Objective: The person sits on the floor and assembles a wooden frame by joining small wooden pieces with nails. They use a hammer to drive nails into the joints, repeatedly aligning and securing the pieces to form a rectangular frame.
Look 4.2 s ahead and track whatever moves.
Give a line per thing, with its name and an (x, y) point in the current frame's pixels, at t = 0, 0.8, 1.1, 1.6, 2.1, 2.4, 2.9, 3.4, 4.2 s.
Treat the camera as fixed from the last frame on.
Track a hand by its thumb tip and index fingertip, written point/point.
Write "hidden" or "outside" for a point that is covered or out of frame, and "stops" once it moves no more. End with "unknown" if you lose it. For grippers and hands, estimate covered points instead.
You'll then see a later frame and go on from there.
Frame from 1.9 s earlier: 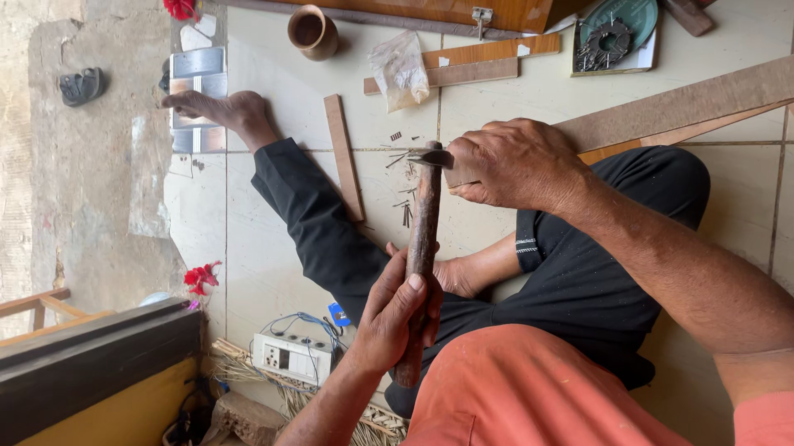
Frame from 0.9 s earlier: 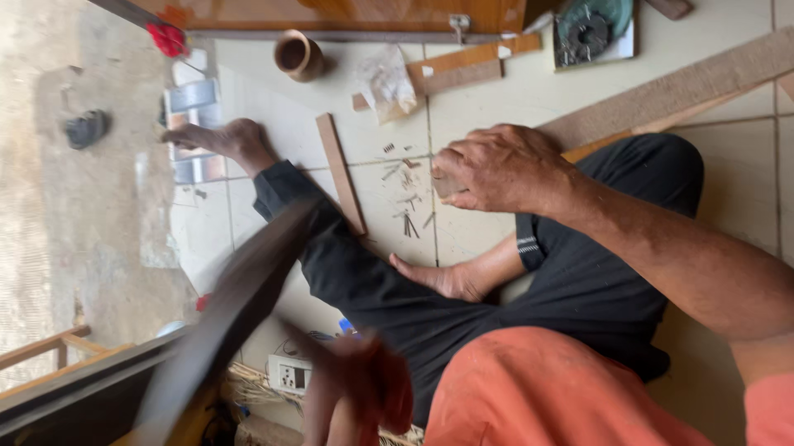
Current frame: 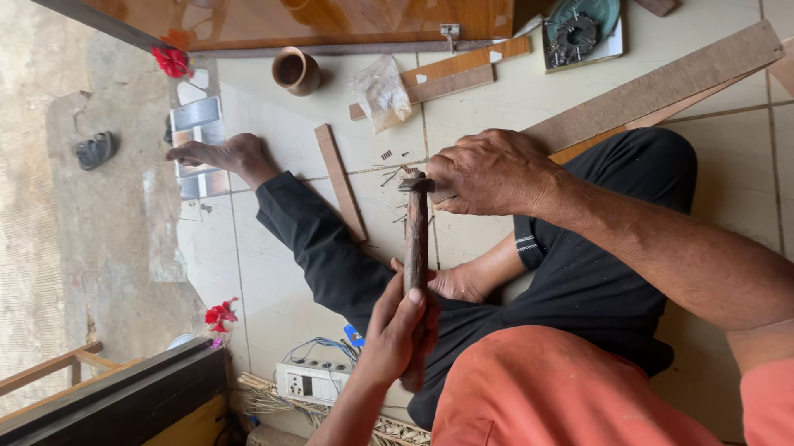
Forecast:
hammer with dark wooden handle: (416, 263) (426, 254) (451, 272) (460, 269) (465, 285) stops
rectangular plywood frame: (633, 99) (592, 118) (508, 145) (491, 149) (506, 149) (502, 151) (491, 185) (484, 175) (489, 169)
left hand: (405, 308)/(427, 287) (442, 273)/(430, 257) (465, 294)/(454, 274) (477, 282)/(467, 274) (410, 230)/(401, 227) (405, 228)/(405, 227) (404, 235)/(394, 227) (403, 243)/(396, 230) (413, 225)/(408, 227)
right hand: (442, 213)/(441, 170) (468, 194)/(428, 146) (471, 181)/(431, 151) (476, 174)/(441, 140) (470, 187)/(435, 158) (474, 189)/(424, 166) (428, 197)/(394, 167) (432, 202)/(408, 174) (430, 197)/(418, 176)

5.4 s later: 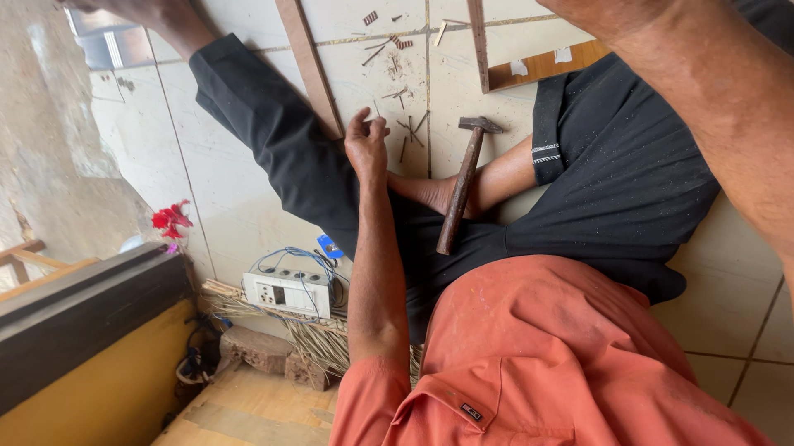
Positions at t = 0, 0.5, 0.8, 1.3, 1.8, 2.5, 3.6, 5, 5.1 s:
hammer with dark wooden handle: (462, 186) (462, 186) (462, 186) (462, 186) (462, 186) (462, 186) (474, 165) (472, 213) (465, 218)
rectangular plywood frame: hidden hidden hidden (608, 1) outside outside outside outside outside
small metal nail: hidden (393, 128) (399, 120) (404, 107) (481, 12) (524, 7) (523, 38) hidden hidden
left hand: (381, 110)/(369, 101) (394, 118)/(389, 116) (403, 105)/(397, 109) (410, 99)/(401, 102) (477, 24)/(473, 35) (441, 43)/(425, 15) (482, 191)/(465, 168) (464, 316)/(457, 233) (470, 324)/(458, 238)

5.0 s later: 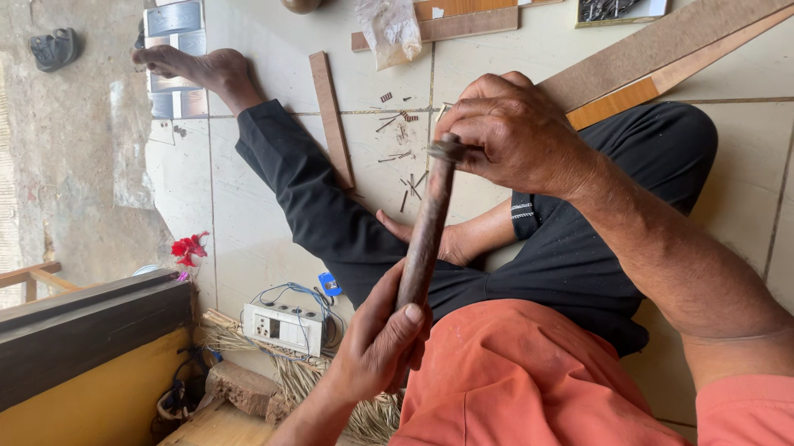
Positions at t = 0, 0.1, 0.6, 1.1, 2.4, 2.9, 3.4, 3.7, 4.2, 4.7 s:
hammer with dark wooden handle: (426, 242) (421, 246) (406, 248) (396, 242) (398, 231) (402, 215) (406, 207) (408, 207) (407, 226) (310, 330)
rectangular plywood frame: (627, 68) (626, 73) (618, 83) (610, 81) (610, 66) (602, 69) (597, 63) (595, 62) (609, 62) (619, 61)
left hand: (412, 317)/(420, 263) (417, 325)/(421, 267) (404, 323)/(412, 264) (406, 293)/(402, 246) (406, 285)/(406, 240) (419, 271)/(412, 225) (423, 267)/(417, 219) (427, 266)/(420, 218) (401, 295)/(414, 247) (392, 326)/(403, 263)
right hand: (440, 167)/(450, 152) (442, 169)/(452, 153) (445, 171)/(457, 163) (474, 175)/(460, 133) (457, 172)/(443, 107) (452, 155)/(482, 113) (452, 150)/(473, 108) (452, 145)/(473, 107) (449, 144)/(468, 109) (444, 152)/(464, 115)

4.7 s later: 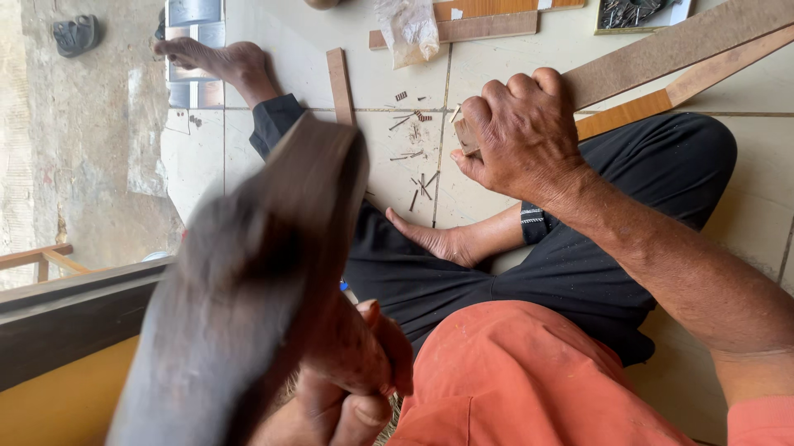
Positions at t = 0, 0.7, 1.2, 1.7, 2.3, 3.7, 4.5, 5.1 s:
hammer with dark wooden handle: (316, 322) (382, 261) (290, 349) (422, 235) (422, 234) (420, 208) stops
rectangular plywood frame: (639, 68) (645, 63) (651, 58) (663, 60) (654, 55) (601, 176) (559, 245) (553, 249)
left hand: (397, 323)/(410, 262) (373, 326)/(394, 296) (387, 317)/(407, 303) (402, 298)/(414, 294) (413, 296)/(426, 259) (509, 217)/(511, 199) (448, 214)/(484, 184) (463, 221)/(502, 194)
right hand: (456, 153)/(479, 117) (451, 149)/(476, 113) (451, 149)/(478, 114) (457, 154)/(482, 123) (455, 158)/(480, 117) (498, 298)/(524, 263) (539, 294)/(534, 285) (502, 314)/(489, 310)

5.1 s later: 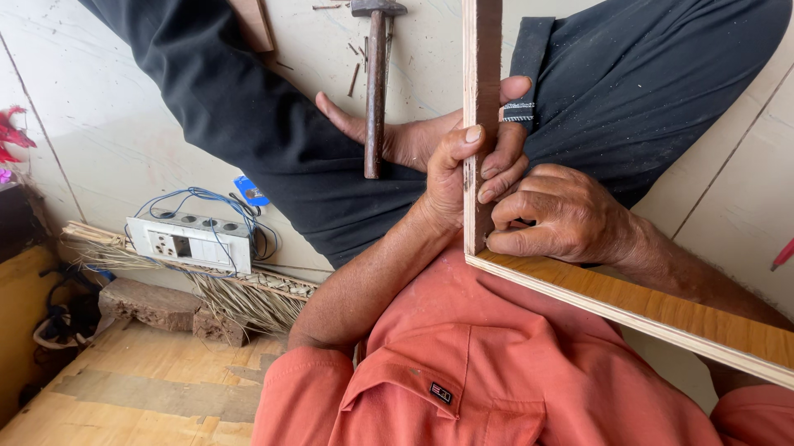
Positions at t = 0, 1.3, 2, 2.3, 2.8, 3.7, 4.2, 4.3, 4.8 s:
rectangular plywood frame: (595, 173) (603, 177) (598, 175) (594, 174) (631, 102) (646, 53) (644, 13) outside outside
left hand: (472, 126)/(522, 80) (468, 121)/(520, 83) (459, 116)/(516, 82) (457, 116)/(514, 83) (448, 98)/(485, 70) (462, 83)/(491, 84) (452, 83)/(475, 79) (466, 80)/(478, 64) (645, 153)/(646, 66)
right hand: (507, 248)/(493, 245) (502, 219)/(516, 207) (489, 243)/(475, 231) (502, 223)/(502, 216) (555, 240)/(565, 183) (593, 187)/(591, 150) (575, 177)/(602, 99) (586, 163)/(613, 102) (629, 182)/(623, 158)

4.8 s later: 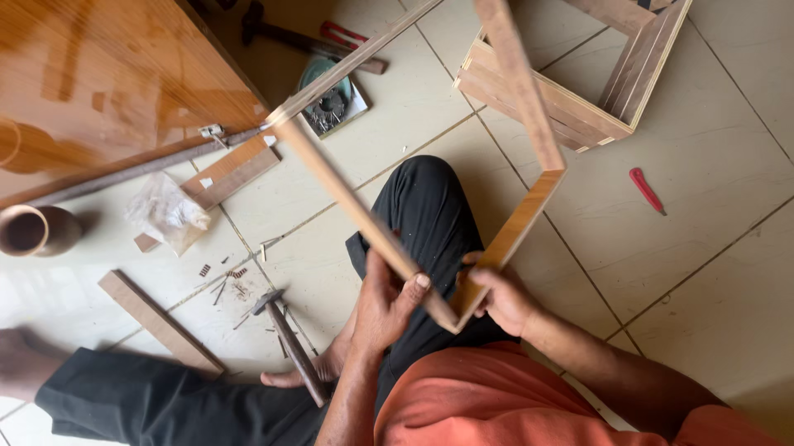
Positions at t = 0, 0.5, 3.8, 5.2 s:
hammer with dark wooden handle: (294, 347) (294, 347) (282, 327) (318, 323)
rectangular plywood frame: (428, 155) (603, 39) hidden hidden
left hand: (421, 277)/(391, 236) (393, 305)/(379, 285) (309, 332)/(270, 315) (326, 327)/(301, 307)
right hand: (477, 272)/(468, 259) (545, 94)/(538, 98) unknown

